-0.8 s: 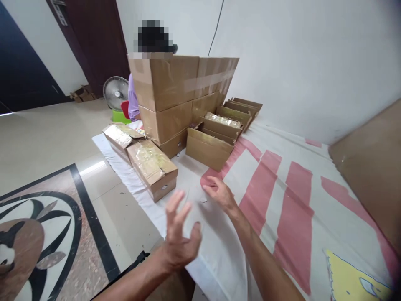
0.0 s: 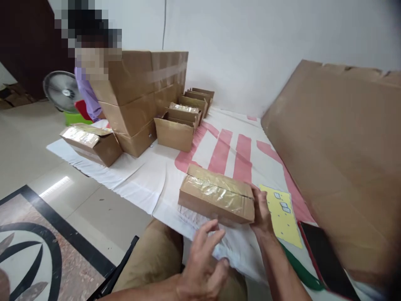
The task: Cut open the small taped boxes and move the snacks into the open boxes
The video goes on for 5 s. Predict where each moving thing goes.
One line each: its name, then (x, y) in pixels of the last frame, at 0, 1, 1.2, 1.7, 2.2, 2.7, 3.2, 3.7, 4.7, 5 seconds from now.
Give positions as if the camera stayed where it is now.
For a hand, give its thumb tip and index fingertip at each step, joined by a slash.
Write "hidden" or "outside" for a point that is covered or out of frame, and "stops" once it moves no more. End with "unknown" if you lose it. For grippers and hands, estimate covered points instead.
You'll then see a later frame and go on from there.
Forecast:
small taped cardboard box: (216, 196) (209, 201) (210, 201) (206, 201) (205, 201) (208, 202) (207, 201) (210, 202) (215, 210) (215, 210)
green utility knife: (301, 269) (272, 242) (290, 248) (208, 184) (194, 180) (204, 187) (243, 204) (249, 233) (282, 295) (260, 244)
left hand: (216, 257)/(216, 229) (178, 178)/(180, 171) (179, 179)/(182, 172) (179, 180)/(185, 174) (178, 182)/(185, 175) (178, 183)/(184, 175) (178, 183)/(182, 176) (180, 185)/(177, 180) (228, 245)/(234, 249) (178, 200)/(176, 184)
right hand: (264, 189)/(242, 183) (277, 250)/(272, 240) (290, 254)/(284, 243) (211, 187)/(213, 188) (203, 185)/(206, 189) (215, 193)/(216, 198) (253, 205)/(255, 211) (253, 237)/(250, 230) (285, 280)/(265, 263) (262, 247)/(258, 238)

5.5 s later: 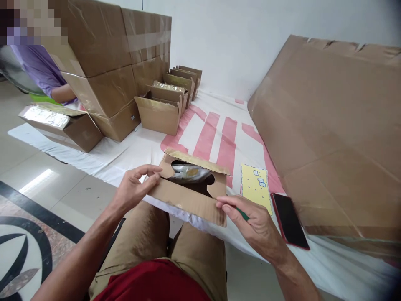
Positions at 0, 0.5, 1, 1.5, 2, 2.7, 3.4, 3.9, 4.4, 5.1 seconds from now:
small taped cardboard box: (191, 186) (194, 184) (194, 179) (190, 181) (198, 178) stops
white Su-per Meal snack pouches: (190, 174) (190, 174) (171, 167) (217, 151) hidden hidden hidden (150, 119) (152, 122) (153, 121)
left hand: (159, 173)/(162, 171) (177, 181)/(174, 185) (167, 178)/(163, 157) (178, 162)/(172, 126) (163, 138)/(185, 139) (186, 129)/(193, 108) outside (146, 122)/(141, 125) (148, 127)/(144, 122) (170, 176)/(169, 158)
right hand: (226, 202)/(217, 200) (208, 180)/(211, 184) (196, 168)/(190, 167) (244, 141)/(237, 150) (264, 185)/(240, 184) (300, 123)/(269, 104) outside (163, 116)/(166, 117) (163, 120)/(164, 120) (220, 204)/(233, 173)

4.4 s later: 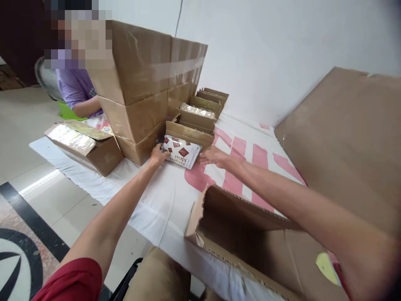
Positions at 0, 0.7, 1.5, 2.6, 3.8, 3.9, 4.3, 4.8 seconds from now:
small taped cardboard box: (257, 242) (253, 249) (177, 164) (185, 139) (181, 144) stops
small taped cardboard box: (85, 146) (85, 146) (85, 146) (85, 146) (98, 160) (117, 175) (248, 243) (241, 240)
white Su-per Meal snack pouches: (180, 151) (200, 169) hidden hidden hidden hidden hidden hidden
left hand: (171, 151)/(167, 144) (218, 251)/(215, 220) (158, 172)/(146, 158) (177, 150)/(166, 138) (60, 154)/(64, 159) (78, 171)/(84, 175) (202, 238)/(199, 213) (221, 221)/(211, 193)
right hand: (192, 148)/(192, 147) outside/(309, 257) (193, 184)/(213, 162) (191, 156)/(202, 145) unknown

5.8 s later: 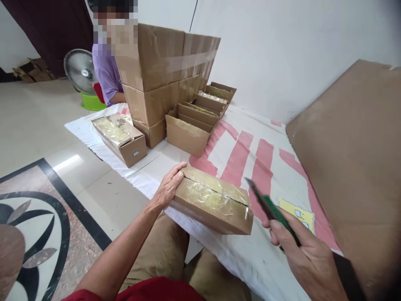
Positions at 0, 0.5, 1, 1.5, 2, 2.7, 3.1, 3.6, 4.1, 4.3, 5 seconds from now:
small taped cardboard box: (211, 201) (207, 201) (208, 203) (217, 207) (218, 207) (218, 207) (217, 206) (225, 214) (217, 213) (219, 212) (222, 223)
green utility knife: (276, 214) (213, 190) (214, 189) (240, 201) (262, 208) (241, 203) (252, 224) (264, 247) (274, 257) (278, 262) (302, 287)
red and clear rice cracker bag: hidden hidden hidden hidden hidden hidden hidden (211, 199) (211, 199) (211, 199) (234, 200)
left hand: (185, 172)/(187, 165) (184, 172)/(187, 165) (185, 176)/(187, 165) (190, 180)/(192, 167) (193, 180)/(193, 167) (193, 180)/(193, 168) (193, 180)/(190, 167) (182, 196)/(183, 201) (190, 210)/(196, 211) (189, 208)/(197, 210) (191, 206)/(196, 204)
right hand: (266, 217)/(258, 208) (216, 191)/(209, 191) (221, 192)/(224, 197) (249, 205)/(248, 212) (258, 204)/(254, 204) (246, 206)/(253, 213) unknown

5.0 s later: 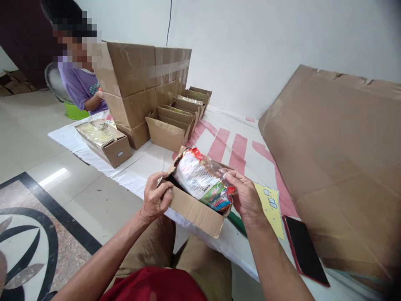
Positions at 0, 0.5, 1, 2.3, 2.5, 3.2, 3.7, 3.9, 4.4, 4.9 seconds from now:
small taped cardboard box: (195, 201) (212, 198) (212, 198) (212, 198) (212, 198) (212, 198) (212, 198) (212, 198) (210, 191) (173, 157)
red and clear rice cracker bag: (204, 180) (207, 153) (183, 171) (278, 10) (263, 11) (168, 140) (165, 141) stops
left hand: (168, 189)/(174, 187) (132, 185)/(159, 174) (155, 177)/(154, 157) (204, 11)/(204, 22) (198, 18)/(197, 21) (156, 143)/(153, 135) (161, 147)/(150, 139) (160, 152)/(149, 142) (181, 211)/(172, 185) (157, 187)/(148, 174)
right hand: (223, 174)/(224, 178) (233, 211)/(216, 212) (236, 212)/(239, 161) (327, 20)/(295, 41) (301, 29)/(278, 46) (179, 146)/(184, 143) unknown

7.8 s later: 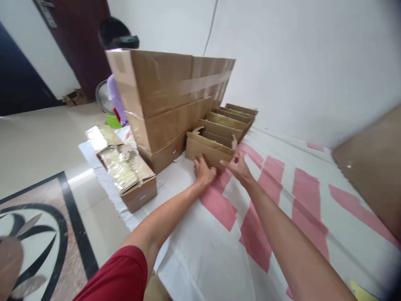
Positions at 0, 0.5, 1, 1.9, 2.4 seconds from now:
small taped cardboard box with print: (128, 175) (126, 169) (225, 283) outside outside
left hand: (214, 171)/(202, 156) (105, 187)/(106, 177) (157, 254)/(152, 218) (192, 272)/(189, 252) (184, 270)/(189, 257)

